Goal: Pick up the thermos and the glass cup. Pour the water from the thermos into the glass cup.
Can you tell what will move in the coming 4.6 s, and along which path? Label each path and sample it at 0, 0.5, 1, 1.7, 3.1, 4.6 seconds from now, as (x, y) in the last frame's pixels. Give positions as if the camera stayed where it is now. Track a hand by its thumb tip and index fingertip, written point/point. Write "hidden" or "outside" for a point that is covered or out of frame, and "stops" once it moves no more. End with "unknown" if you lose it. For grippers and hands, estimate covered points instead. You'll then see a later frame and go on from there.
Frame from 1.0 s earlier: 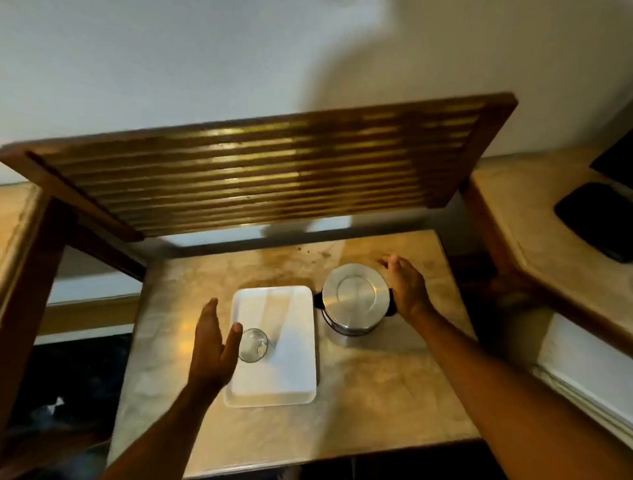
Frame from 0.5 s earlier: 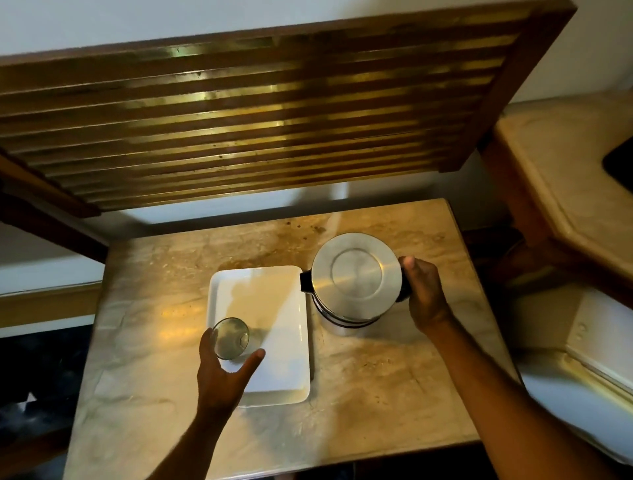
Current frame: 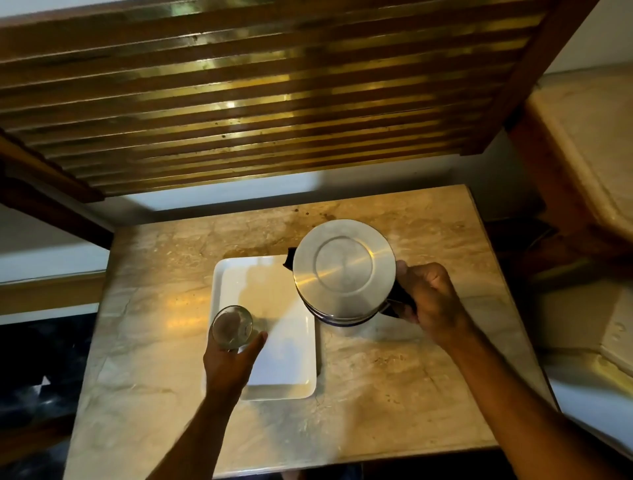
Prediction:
steel thermos with blue handle: (345, 280) (341, 253) hidden hidden hidden hidden
clear glass cup: (233, 329) (199, 311) hidden hidden hidden hidden
left hand: (264, 341)/(240, 320) (236, 329)/(205, 303) unknown
right hand: (397, 261)/(397, 307) (457, 173)/(433, 240) unknown

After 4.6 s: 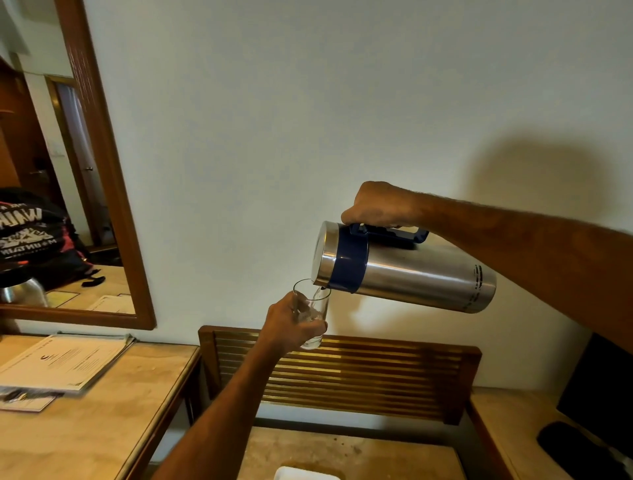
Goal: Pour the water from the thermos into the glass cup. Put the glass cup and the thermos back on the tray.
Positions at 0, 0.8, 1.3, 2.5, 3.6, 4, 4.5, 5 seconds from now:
steel thermos with blue handle: (404, 268) (407, 261) (412, 259) (395, 289) (385, 449) outside outside outside
clear glass cup: (311, 313) (313, 302) (317, 298) (316, 308) (304, 452) outside outside outside
left hand: (328, 324)/(312, 304) (331, 312)/(314, 293) (335, 308)/(317, 288) (334, 319)/(325, 298) (317, 472)/(304, 444) outside outside outside
right hand: (342, 221)/(359, 227) (352, 207)/(373, 214) (357, 206)/(375, 213) (373, 229)/(383, 242) (416, 440)/(410, 449) (408, 478)/outside (409, 476)/outside (406, 477)/outside

